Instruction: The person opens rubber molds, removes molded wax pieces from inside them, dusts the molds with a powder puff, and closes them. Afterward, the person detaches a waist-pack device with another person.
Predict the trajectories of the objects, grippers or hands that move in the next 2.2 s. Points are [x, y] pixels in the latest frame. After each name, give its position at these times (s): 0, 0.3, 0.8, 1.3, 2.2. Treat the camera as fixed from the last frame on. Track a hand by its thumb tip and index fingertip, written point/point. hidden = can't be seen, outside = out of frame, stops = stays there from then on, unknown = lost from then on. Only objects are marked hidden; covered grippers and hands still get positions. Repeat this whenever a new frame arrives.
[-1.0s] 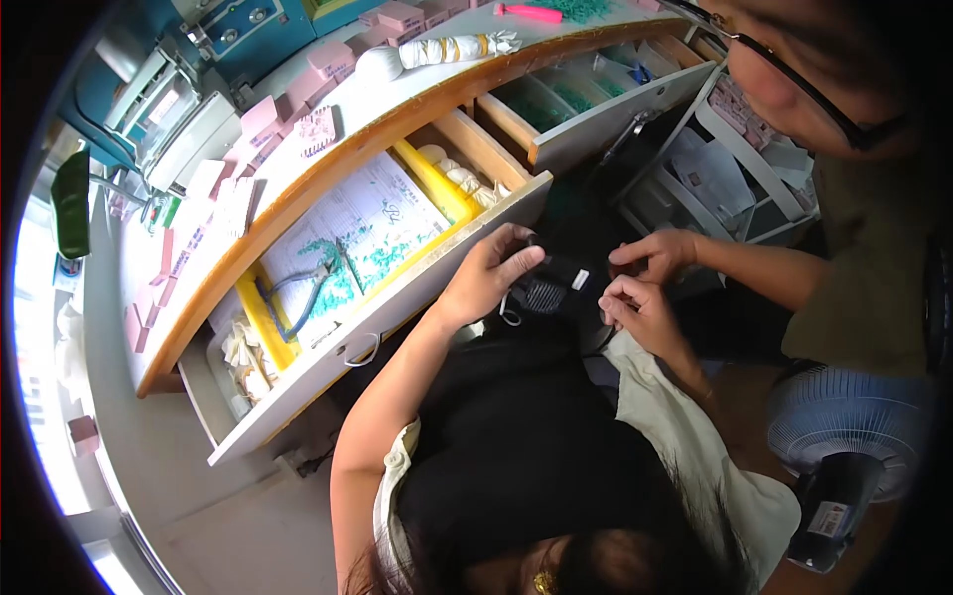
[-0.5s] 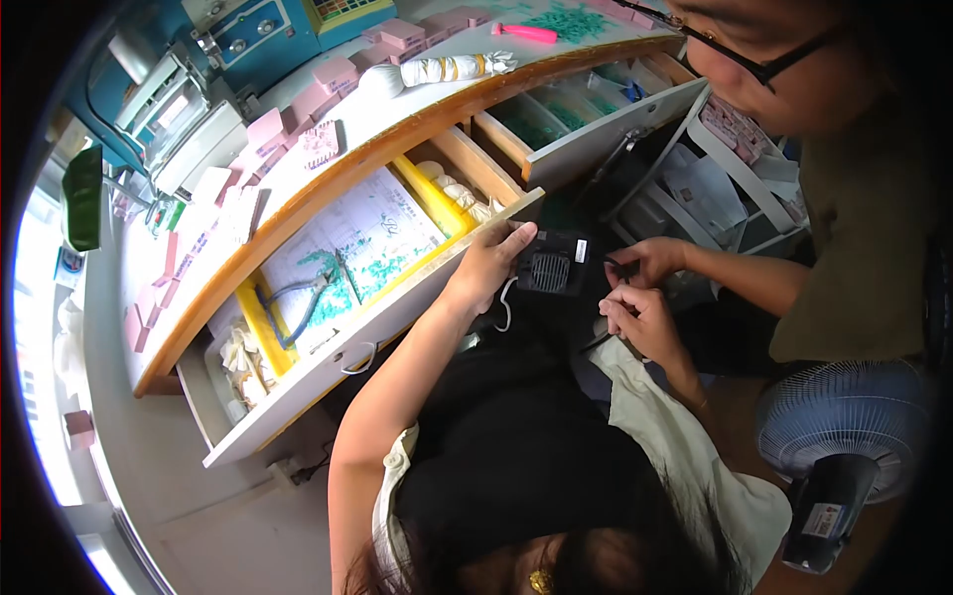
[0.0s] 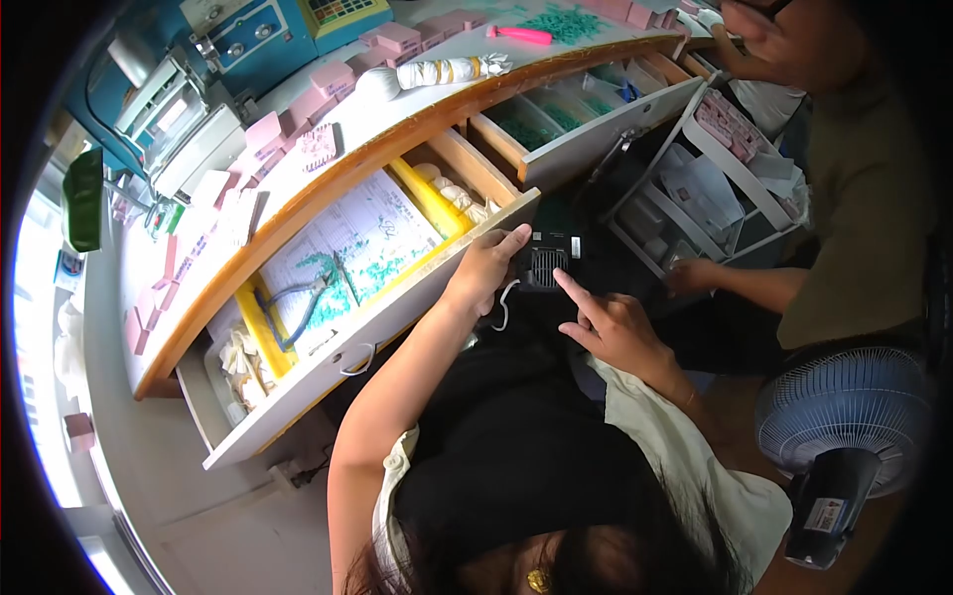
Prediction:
small black vented device: [548, 260] [528, 292] [485, 340] [482, 346] [484, 350]
left hand: [527, 222]/[533, 241] [512, 262]/[508, 259] [456, 359]/[462, 328] [423, 344]/[434, 334] [387, 399]/[382, 412]
right hand: [570, 327]/[563, 271] [578, 308]/[577, 260] [526, 339]/[527, 329] [498, 350]/[504, 327] [482, 361]/[478, 343]

